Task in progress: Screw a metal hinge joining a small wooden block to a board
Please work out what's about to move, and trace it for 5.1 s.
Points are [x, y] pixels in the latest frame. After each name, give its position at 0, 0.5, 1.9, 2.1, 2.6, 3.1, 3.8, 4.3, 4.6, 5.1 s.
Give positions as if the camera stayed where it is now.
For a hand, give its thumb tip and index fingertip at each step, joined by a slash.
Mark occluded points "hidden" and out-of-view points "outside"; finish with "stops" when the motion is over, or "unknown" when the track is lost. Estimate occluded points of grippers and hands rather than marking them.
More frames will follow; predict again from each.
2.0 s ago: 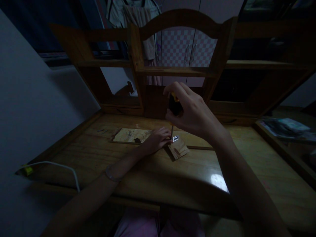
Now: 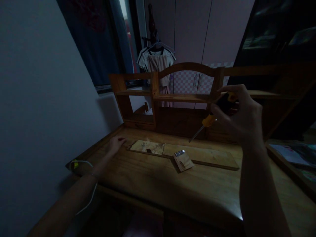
yellow and black screwdriver: [211, 118] [208, 123] [188, 129] stops
left hand: [128, 138]/[126, 139] [170, 132]/[171, 132] [185, 154]/[184, 153] [185, 153]/[184, 153] [186, 154]/[185, 154] [186, 154]/[184, 153] [186, 153]/[185, 154] [181, 150]/[184, 153] [183, 153]/[185, 153] [178, 155]/[186, 152]
right hand: [214, 107]/[218, 92] [206, 115]/[207, 105] [188, 125]/[187, 118] [189, 126]/[187, 119] [185, 126]/[183, 119] [185, 124]/[183, 117] [183, 121]/[185, 117] [186, 120]/[181, 114] stops

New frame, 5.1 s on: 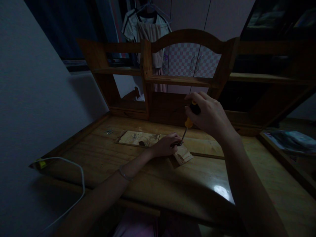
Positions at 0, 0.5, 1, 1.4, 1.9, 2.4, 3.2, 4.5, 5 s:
left hand: [175, 147]/[184, 144] [173, 143]/[182, 142] [177, 142]/[182, 142] [181, 145]/[181, 142] stops
right hand: [190, 107]/[185, 100] [190, 107]/[186, 100] [190, 107]/[186, 100] [189, 107]/[185, 100] [188, 110]/[183, 100] [188, 110]/[183, 104] [186, 116]/[180, 99] [197, 107]/[188, 104] [196, 108]/[188, 106]

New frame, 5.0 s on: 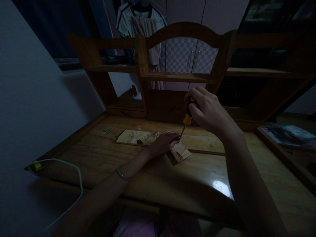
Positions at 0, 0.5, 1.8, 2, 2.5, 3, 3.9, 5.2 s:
right hand: [193, 104]/[184, 103] [192, 104]/[185, 102] [182, 108]/[178, 97] [185, 109]/[179, 96] [186, 109]/[181, 100] [185, 107]/[183, 94] [184, 107]/[180, 102] [181, 110]/[174, 98]

